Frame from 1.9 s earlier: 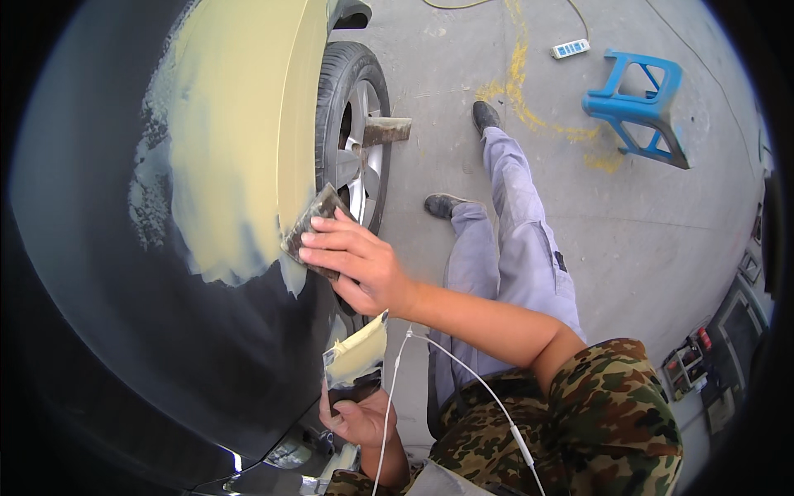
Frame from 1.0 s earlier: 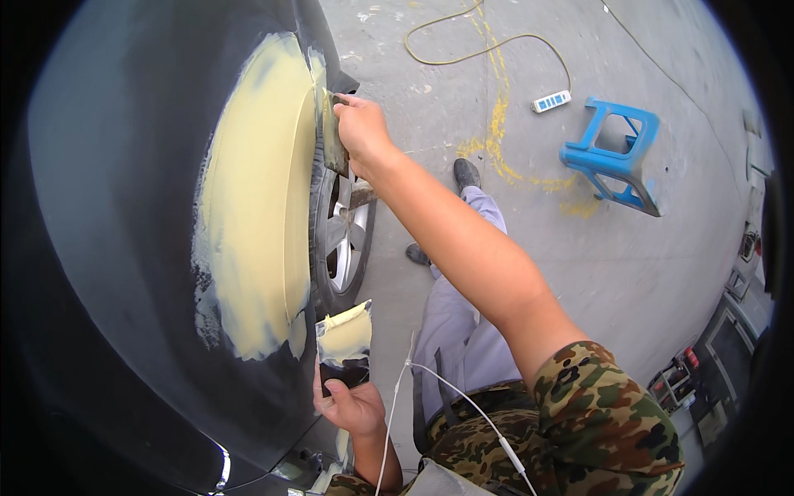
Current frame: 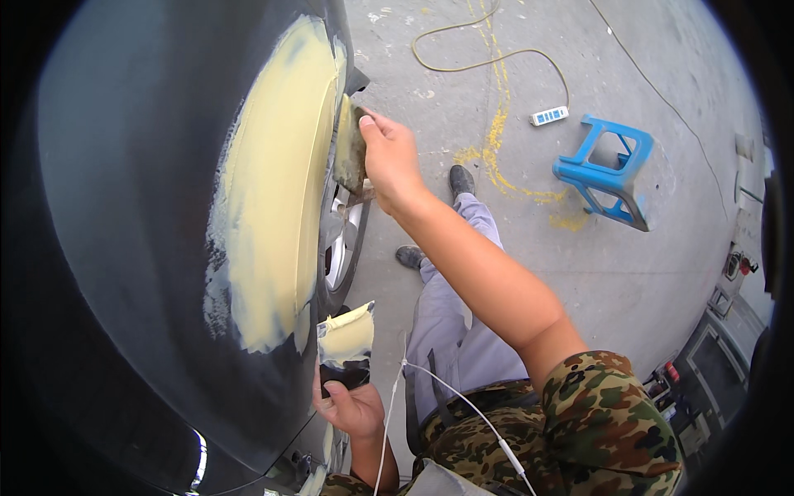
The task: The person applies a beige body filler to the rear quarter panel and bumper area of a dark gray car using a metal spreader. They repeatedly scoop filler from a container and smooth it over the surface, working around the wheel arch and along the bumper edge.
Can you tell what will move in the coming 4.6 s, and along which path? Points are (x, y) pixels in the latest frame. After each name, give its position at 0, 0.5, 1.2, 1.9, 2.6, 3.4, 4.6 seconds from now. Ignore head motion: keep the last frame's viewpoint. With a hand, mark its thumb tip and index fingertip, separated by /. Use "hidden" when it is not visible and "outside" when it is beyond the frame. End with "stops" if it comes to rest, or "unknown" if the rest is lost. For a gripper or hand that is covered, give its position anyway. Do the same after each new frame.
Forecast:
thin metal spreader blade: (350, 146) (349, 107) (342, 129) (335, 189) (325, 264) outside (658, 218)
metal scraper loaded with beige filler: (345, 346) (346, 348) (340, 363) (343, 384) (350, 379) (390, 489) (562, 396)
left hand: (326, 389)/(321, 348) (327, 390)/(320, 352) (322, 400)/(317, 367) (326, 414)/(322, 389) (332, 411)/(326, 387) outside/(350, 484) (510, 419)/(533, 390)
right hand: (362, 115)/(351, 109) (359, 72)/(355, 76) (343, 111)/(335, 96) (342, 199)/(331, 170) (342, 284)/(321, 272) outside/(492, 493) (668, 169)/(640, 193)

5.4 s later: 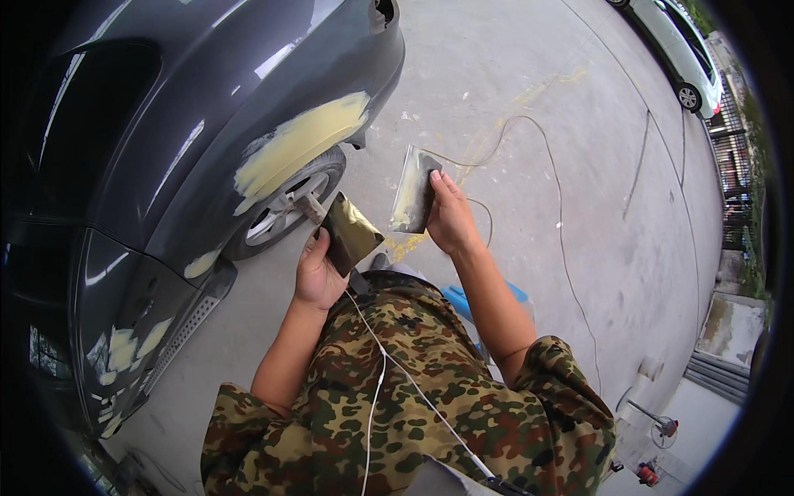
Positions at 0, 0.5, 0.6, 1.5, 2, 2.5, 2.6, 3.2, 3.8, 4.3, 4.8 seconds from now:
thin metal spreader blade: (414, 191) (401, 159) (382, 172) (423, 168) (389, 118) (378, 104) (378, 101) (333, 116) (290, 135) (265, 238) (440, 298)
metal scraper loaded with beige filler: (350, 233) (349, 217) (343, 217) (303, 259) (280, 256) (254, 264) (253, 262) (194, 290) (186, 285) (215, 279) (395, 289)
left hand: (320, 229)/(338, 208) (323, 219)/(339, 200) (321, 219)/(338, 200) (279, 268)/(288, 251) (258, 263)/(268, 250) (234, 271)/(244, 259) (232, 269)/(242, 255) (176, 293)/(185, 279) (166, 283)/(178, 269) (188, 278)/(201, 256) (363, 289)/(377, 267)
right hand: (434, 173)/(419, 169) (418, 174)/(405, 151) (391, 188)/(380, 167) (422, 163)/(423, 166) (392, 106)/(391, 117) (387, 92)/(384, 104) (386, 87)/(383, 99) (338, 104)/(337, 114) (292, 131)/(288, 148) (286, 246)/(271, 231) (446, 319)/(440, 300)

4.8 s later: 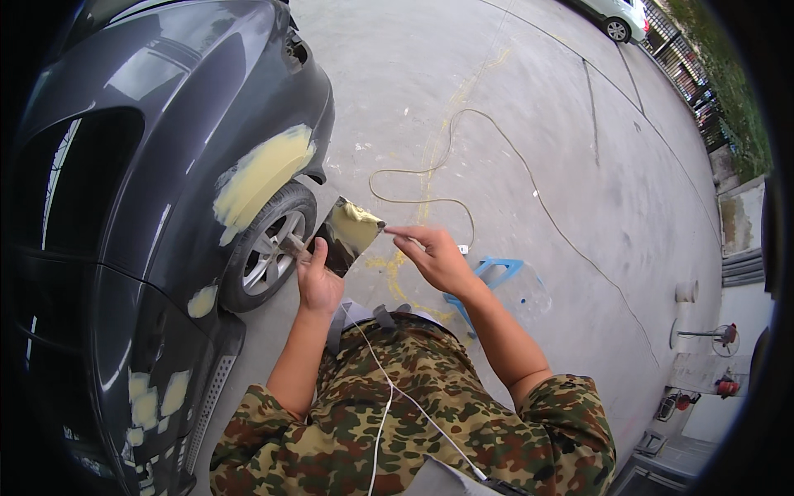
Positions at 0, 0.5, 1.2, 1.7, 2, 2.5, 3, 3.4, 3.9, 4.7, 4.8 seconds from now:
thin metal spreader blade: (387, 229) (483, 257) (450, 138) (424, 75) (458, 60) (404, 30) outside outside outside outside outside
metal scraper loaded with beige filler: (347, 234) (428, 151) (393, 55) (387, 37) (417, 26) (407, 46) outside outside outside stops
left hand: (319, 238)/(328, 221) (401, 146)/(419, 141) (373, 55)/(388, 52) (372, 36)/(379, 35) (403, 25)/(405, 24) (395, 47)/(391, 46) outside outside outside outside outside
right hand: (397, 245)/(391, 235) (484, 257)/(480, 252) (453, 131)/(450, 138) (424, 69)/(423, 75) (456, 55)/(456, 61) (410, 20)/(404, 25) outside outside outside outside unknown

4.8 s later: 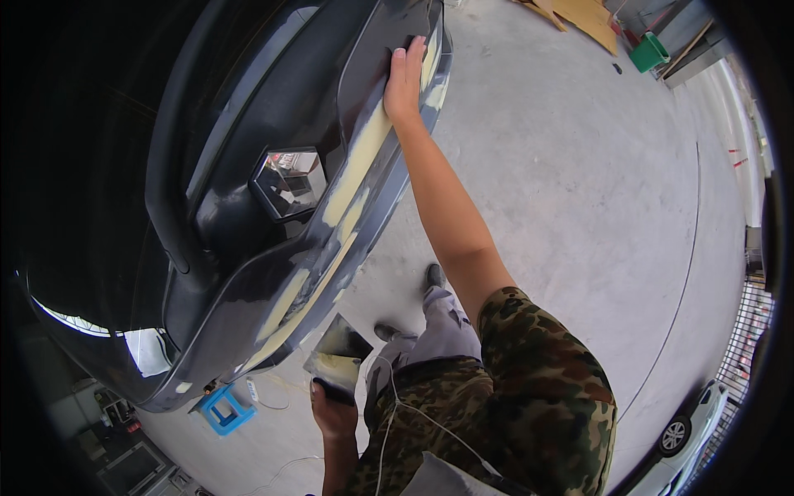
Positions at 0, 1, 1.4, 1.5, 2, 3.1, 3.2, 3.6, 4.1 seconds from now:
thin metal spreader blade: (342, 341) (314, 348) (328, 323) (328, 326) (331, 324) (334, 327) (330, 328) (322, 329) (335, 325)
metal scraper loaded with beige filler: (335, 374) (307, 379) (321, 355) (323, 358) (326, 358) (332, 360) (329, 361) (320, 364) (333, 359)
left hand: (311, 385)/(321, 362) (284, 387)/(294, 361) (299, 366)/(309, 340) (299, 368)/(309, 341) (301, 368)/(310, 341) (308, 372)/(314, 340) (305, 372)/(310, 342) (297, 374)/(303, 345) (308, 370)/(315, 340)

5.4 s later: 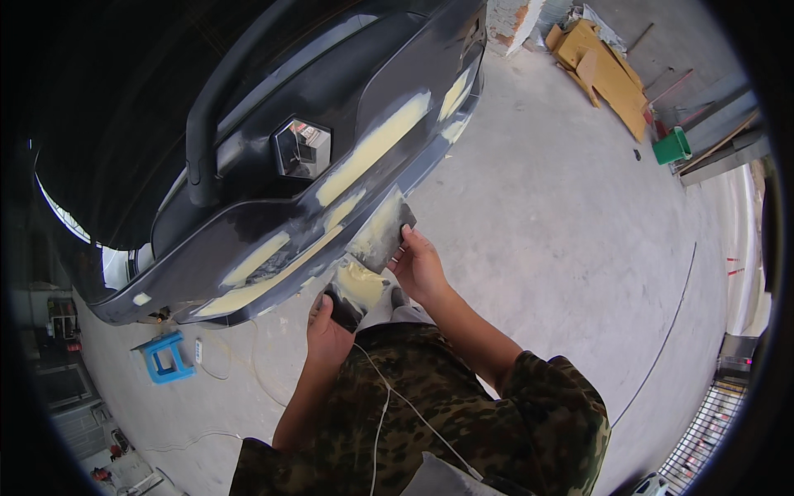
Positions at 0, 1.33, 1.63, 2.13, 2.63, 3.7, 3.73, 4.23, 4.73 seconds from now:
thin metal spreader blade: (382, 231) (450, 251) (433, 283) (439, 293) (346, 358) (317, 367) (316, 367) (300, 326) (303, 277)
metal scraper loaded with beige filler: (354, 290) (335, 313) (333, 325) (317, 377) (269, 443) (266, 408) (265, 407) (298, 365) (292, 315)
left hand: (324, 295)/(339, 272) (308, 317)/(323, 293) (303, 327)/(320, 304) (294, 388)/(306, 368) (258, 448)/(260, 436) (251, 415)/(255, 401) (252, 412)/(257, 397) (274, 366)/(286, 350) (270, 316)/(286, 300)
right hand: (405, 229)/(391, 224) (439, 234)/(439, 232) (434, 276)/(437, 276) (432, 290)/(434, 286) (342, 352)/(342, 350) (321, 358)/(320, 361) (323, 356)/(321, 356) (321, 328)/(306, 324) (397, 127)/(419, 117)

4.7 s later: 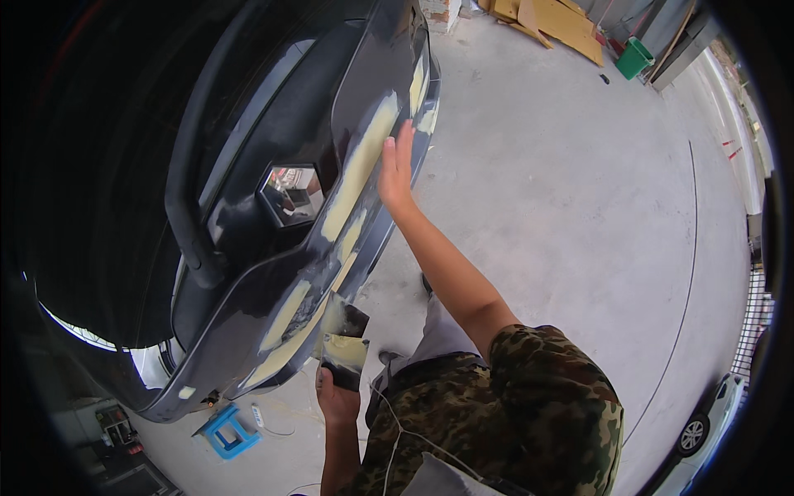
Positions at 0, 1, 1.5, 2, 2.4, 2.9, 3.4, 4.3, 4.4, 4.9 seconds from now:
thin metal spreader blade: (342, 321) (355, 266) (403, 175) (382, 138) (386, 123) (428, 206) (387, 227) (336, 309) (332, 316) (315, 340)
metal scraper loaded with beige filler: (344, 360) (346, 309) (387, 246) (381, 256) (377, 261) (391, 257) (395, 275) (337, 350) (332, 357) (313, 375)
left hand: (323, 368)/(333, 347) (321, 310)/(333, 291) (360, 251)/(368, 232) (355, 258)/(361, 238) (350, 264)/(357, 242) (360, 266)/(369, 245) (372, 288)/(376, 265) (312, 358)/(324, 331) (307, 365)/(320, 338) (290, 382)/(302, 359)
right hand: (388, 146)/(405, 127) (381, 190)/(381, 175) (424, 168)/(422, 175) (395, 137)/(395, 143) (400, 124)/(398, 128) (440, 198)/(429, 197) (413, 208)/(398, 220) (367, 134)/(391, 109) (363, 142)/(387, 116) (338, 187)/(364, 151)

